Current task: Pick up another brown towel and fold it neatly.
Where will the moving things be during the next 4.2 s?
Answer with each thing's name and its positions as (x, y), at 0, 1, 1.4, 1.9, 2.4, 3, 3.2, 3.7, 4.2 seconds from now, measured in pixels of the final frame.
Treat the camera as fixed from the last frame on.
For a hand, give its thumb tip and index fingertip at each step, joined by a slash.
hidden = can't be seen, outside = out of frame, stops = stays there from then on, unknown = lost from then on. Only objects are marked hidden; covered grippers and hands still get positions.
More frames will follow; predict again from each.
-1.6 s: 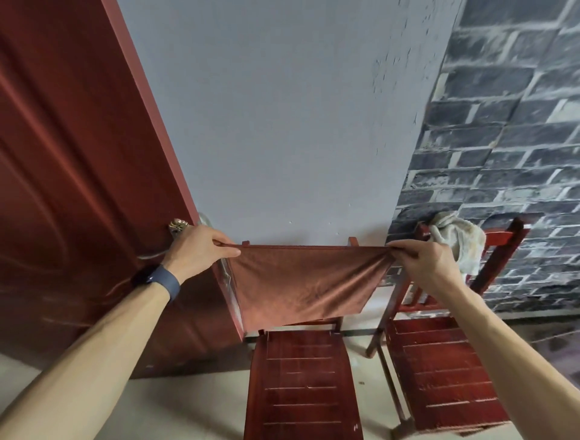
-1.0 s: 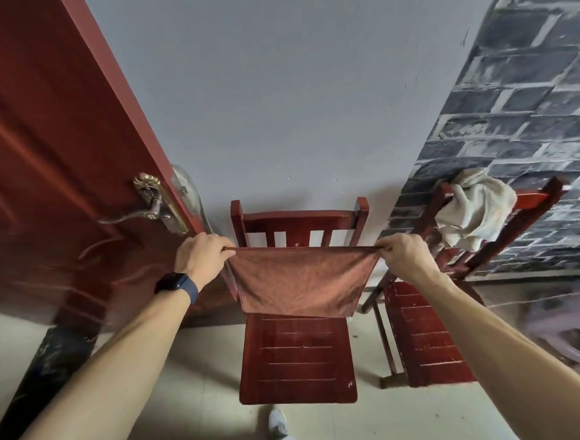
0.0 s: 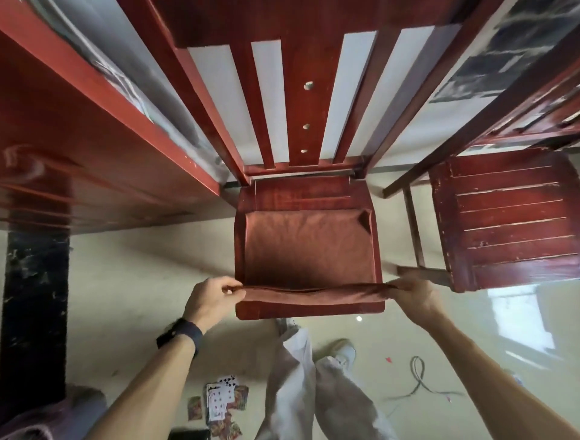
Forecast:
brown towel: (309, 265) (307, 239) (306, 237) (313, 240) (314, 238) (312, 263) (314, 286) (312, 255) (312, 251)
left hand: (244, 292)/(243, 288) (248, 205)/(244, 208) (289, 242)/(283, 220) (288, 224)/(287, 201) (307, 257)/(301, 237) (287, 320)/(273, 320) (280, 338)/(279, 333) (284, 236)/(280, 245) (287, 216)/(278, 223)
right hand: (384, 294)/(382, 292) (369, 207)/(371, 211) (324, 236)/(329, 221) (345, 251)/(367, 233) (335, 300)/(347, 299) (348, 319)/(360, 322) (354, 341)/(352, 336) (346, 240)/(348, 245) (346, 223)/(349, 231)

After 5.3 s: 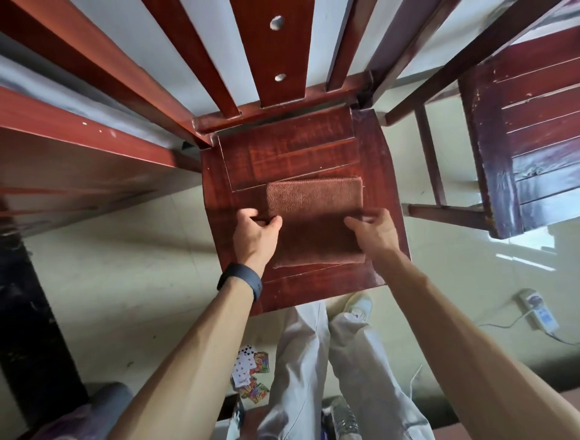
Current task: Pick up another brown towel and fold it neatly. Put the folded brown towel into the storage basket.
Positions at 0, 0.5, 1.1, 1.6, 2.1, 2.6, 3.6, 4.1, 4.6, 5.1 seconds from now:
brown towel: (315, 221) (328, 227) outside hidden hidden hidden outside outside outside outside
left hand: (279, 215)/(259, 212) (291, 223)/(285, 214) unknown
right hand: (347, 219)/(363, 213) (359, 227)/(366, 213) unknown

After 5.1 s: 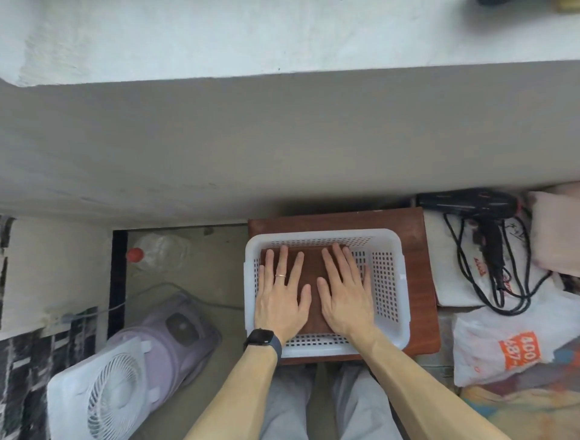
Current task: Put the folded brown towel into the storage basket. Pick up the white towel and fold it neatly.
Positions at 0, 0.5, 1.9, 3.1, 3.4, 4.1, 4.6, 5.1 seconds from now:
left hand: (304, 285)/(297, 254) (301, 282)/(294, 249) outside unknown

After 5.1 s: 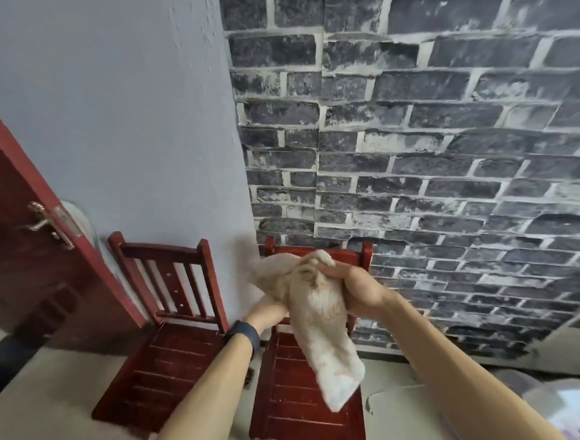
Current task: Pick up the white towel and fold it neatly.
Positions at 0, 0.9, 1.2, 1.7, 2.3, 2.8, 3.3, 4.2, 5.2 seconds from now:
white towel with orange pattern: (315, 313) (359, 341) (372, 350) (341, 330) (322, 387) (323, 384) (330, 371) (319, 364) (313, 400)
left hand: (290, 294)/(288, 304) (322, 326)/(316, 343) (334, 339)/(336, 345) (271, 306)/(278, 306) (271, 365)/(263, 371) (264, 372)/(260, 380) (279, 329)/(273, 333) (257, 332)/(257, 318) (277, 366)/(277, 359)
right hand: (317, 266)/(304, 271) (375, 313)/(352, 315) (403, 310)/(379, 312) (409, 320)/(413, 322) (386, 324)/(384, 325) (378, 321)/(387, 318) (385, 348)/(382, 348) (383, 338)/(380, 332) (365, 367)/(363, 365)

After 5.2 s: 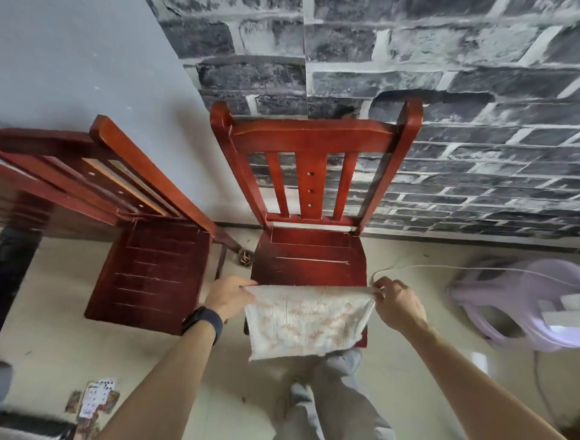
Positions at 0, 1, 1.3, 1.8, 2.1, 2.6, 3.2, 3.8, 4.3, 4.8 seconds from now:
white towel with orange pattern: (306, 319) (309, 266) (308, 267) (310, 268) (310, 266) (311, 267) (306, 274) (294, 288) (288, 267) (298, 251)
left hand: (255, 297)/(257, 285) (264, 298)/(256, 302) (256, 297)/(256, 295) (265, 290)/(265, 289) (268, 300)/(266, 300) (271, 304)/(268, 305) (256, 287)/(248, 280) (225, 256)/(223, 251) (214, 239)/(205, 233) (215, 222)/(225, 219)
right hand: (377, 291)/(374, 285) (341, 316)/(350, 320) (344, 314)/(348, 317) (367, 308)/(368, 308) (355, 312)/(358, 313) (351, 320)/(356, 322) (377, 291)/(385, 292) (384, 286)/(380, 282) (397, 270)/(398, 266) (380, 226)/(384, 223)

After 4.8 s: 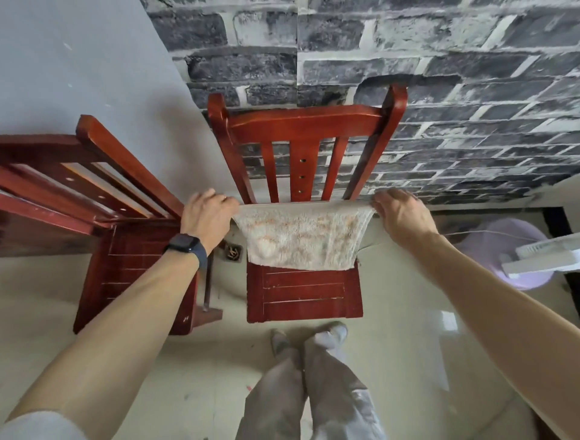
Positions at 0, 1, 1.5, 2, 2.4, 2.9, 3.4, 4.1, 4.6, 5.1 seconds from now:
white towel with orange pattern: (304, 234) (297, 280) (298, 269) (298, 268) (297, 267) (300, 270) (302, 265) (300, 273) (300, 280) (302, 268)
left hand: (218, 215)/(228, 211) (260, 300)/(259, 303) (260, 247)/(258, 252) (259, 247)/(254, 247) (259, 246)/(250, 242) (279, 269)/(279, 251) (298, 249)/(312, 235) (285, 308)/(277, 312) (271, 300)/(283, 296) (285, 252)/(281, 265)
right hand: (376, 202)/(378, 199) (350, 304)/(349, 304) (343, 254)/(343, 255) (340, 247)/(341, 249) (340, 248)/(344, 250) (317, 273)/(325, 257) (309, 305)/(320, 295) (320, 305)/(326, 309) (331, 309)/(321, 300) (324, 253)/(323, 264)

